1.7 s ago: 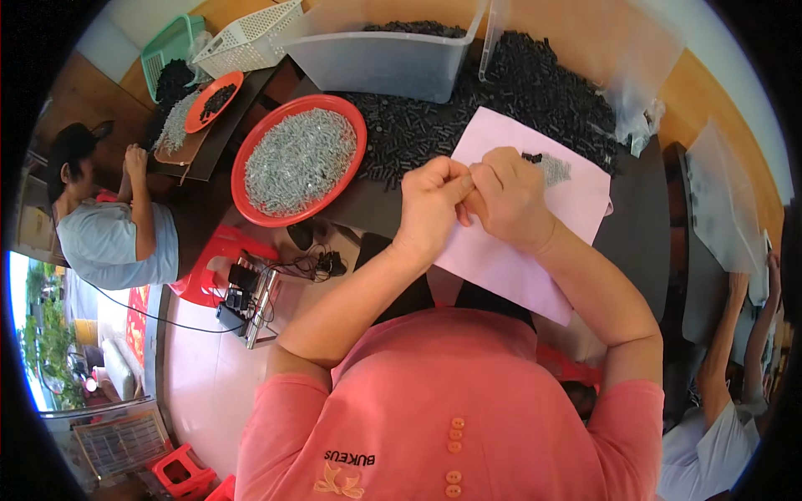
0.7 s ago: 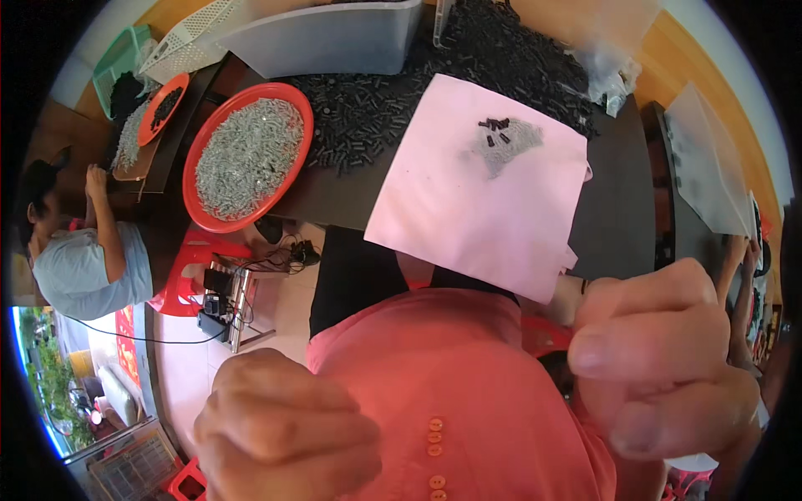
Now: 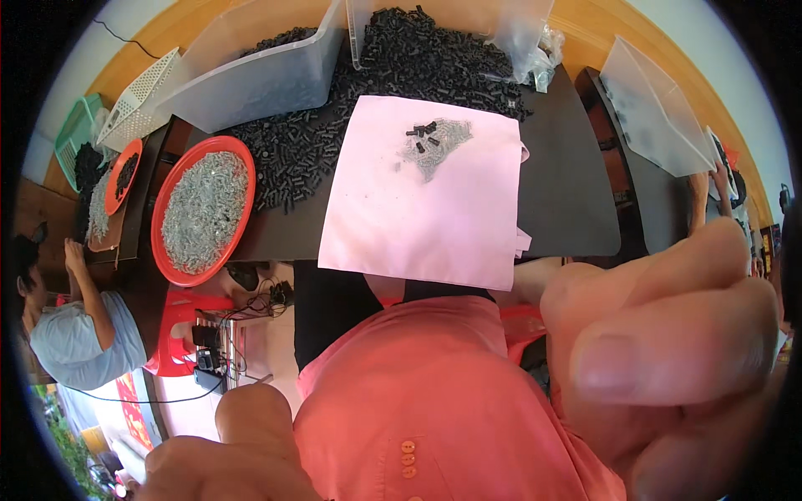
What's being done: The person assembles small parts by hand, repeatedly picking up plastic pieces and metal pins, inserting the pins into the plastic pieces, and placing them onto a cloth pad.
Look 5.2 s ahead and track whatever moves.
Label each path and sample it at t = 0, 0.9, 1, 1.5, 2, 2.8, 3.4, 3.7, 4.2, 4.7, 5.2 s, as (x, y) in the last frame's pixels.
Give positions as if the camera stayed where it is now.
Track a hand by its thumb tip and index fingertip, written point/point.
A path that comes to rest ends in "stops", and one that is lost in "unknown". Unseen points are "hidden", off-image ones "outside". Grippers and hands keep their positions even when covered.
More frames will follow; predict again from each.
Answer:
small metal spring pin: hidden hidden hidden hidden hidden hidden (404, 175) (406, 168) (403, 156) (395, 145) (399, 151)
right hand: (431, 292)/(413, 233) (441, 254)/(428, 201) (448, 258)/(440, 209) (472, 258)/(469, 219) (461, 214)/(451, 192) (421, 126)/(412, 120) (409, 172)/(404, 171) (415, 165)/(408, 163) (406, 151)/(411, 151) (403, 146)/(405, 144) (402, 146)/(388, 127)

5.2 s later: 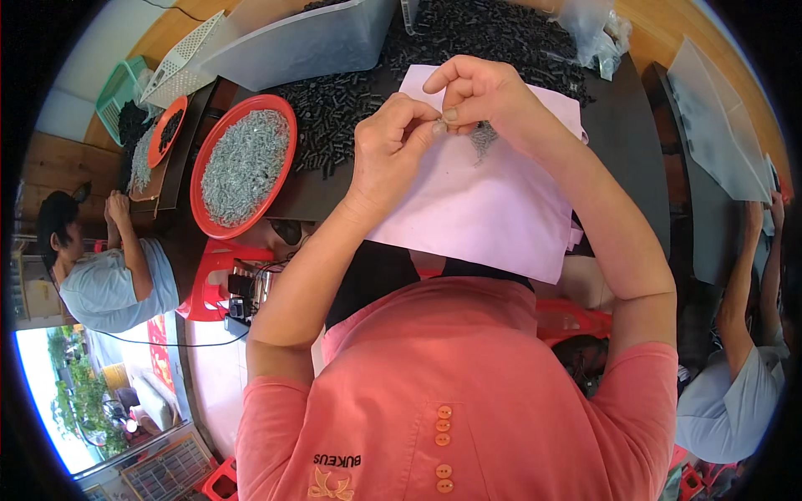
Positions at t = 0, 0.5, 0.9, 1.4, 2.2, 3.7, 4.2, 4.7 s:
small black plastic sleeve: (440, 120) (431, 135) (425, 147) stops
small metal spring pin: (444, 120) (447, 116) (443, 114) (431, 112) (430, 114) (432, 117) (434, 112) (425, 113)
left hand: (437, 129)/(432, 120) (442, 119)/(442, 116) (435, 121)/(432, 118) (424, 119)/(420, 119) (419, 117)/(422, 119) (413, 113)/(414, 115) (414, 117)/(413, 116) (421, 119)/(420, 121)
right hand: (447, 115)/(433, 95) (454, 108)/(441, 86) (455, 107)/(442, 85) (434, 102)/(440, 119) (437, 108)/(441, 112) (441, 110)/(441, 107) (445, 111)/(442, 106) (435, 112)/(438, 113)

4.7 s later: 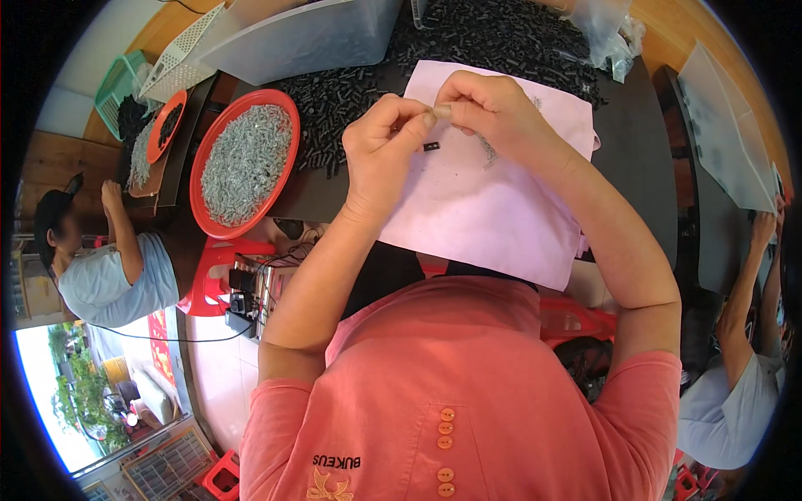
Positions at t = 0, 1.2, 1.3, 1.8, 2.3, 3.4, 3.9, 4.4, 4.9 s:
small black plastic sleeve: (431, 147) (432, 145) (426, 137) (432, 138) (436, 143) (448, 146) (447, 145) (377, 95) (407, 78)
left hand: (430, 118)/(428, 120) (428, 144)/(425, 132) (427, 143)/(421, 132) (438, 143)/(439, 138) (437, 152)/(437, 145) (447, 154)/(446, 147) (448, 154)/(446, 149) (372, 99)/(377, 94) (398, 82)/(406, 80)
right hand: (444, 111)/(447, 112) (452, 116)/(457, 111) (453, 126)/(456, 119) (446, 137)/(450, 132) (431, 92)/(420, 89) (426, 84)/(420, 79) (401, 90)/(394, 87) (413, 128)/(408, 116) (408, 153)/(409, 144)

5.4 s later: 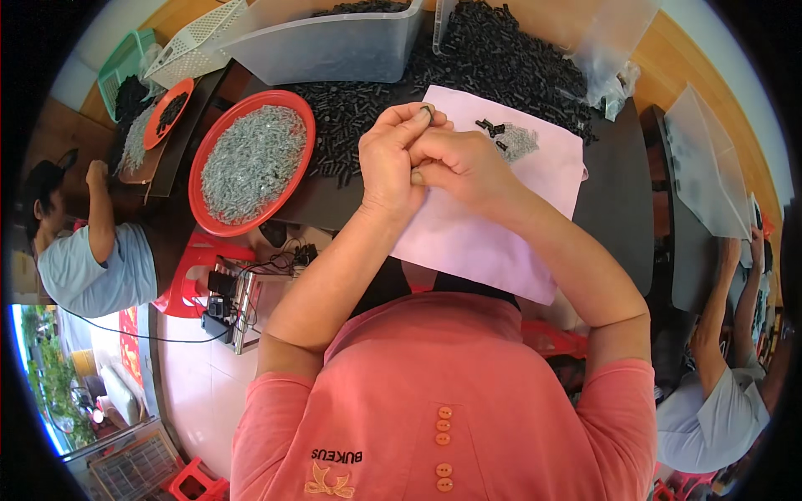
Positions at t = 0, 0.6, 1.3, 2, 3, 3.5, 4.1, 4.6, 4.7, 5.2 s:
small black plastic sleeve: (426, 109) (443, 121) (441, 120) hidden hidden hidden hidden hidden hidden hidden
small metal spring pin: hidden hidden hidden hidden hidden hidden (446, 148) (450, 139) (451, 137) (456, 128)
left hand: (421, 111)/(426, 109) (439, 125)/(442, 124) (442, 129)/(441, 130) (439, 136)/(439, 136) (443, 137)/(447, 145) outside (211, 480)/(184, 407) (391, 112)/(397, 106) (393, 110)/(396, 104) (391, 111)/(387, 110)
right hand: (417, 177)/(414, 168) (447, 109)/(439, 105) (448, 117)/(439, 118) (453, 129)/(447, 117) (440, 152)/(455, 146) (478, 93)/(487, 77) (450, 145)/(450, 140) (460, 141)/(454, 135) (461, 136)/(455, 132) (466, 126)/(460, 123)

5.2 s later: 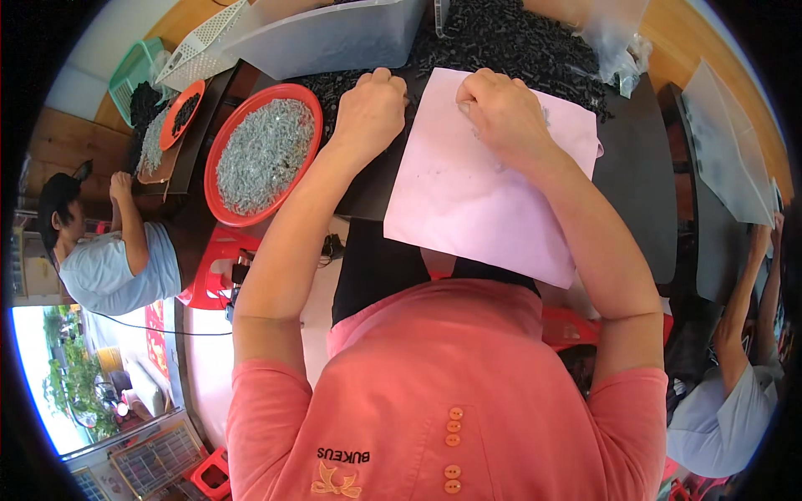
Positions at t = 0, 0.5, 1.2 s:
left hand: (398, 96)/(395, 96) (406, 98)/(398, 94) (443, 123)/(437, 115)

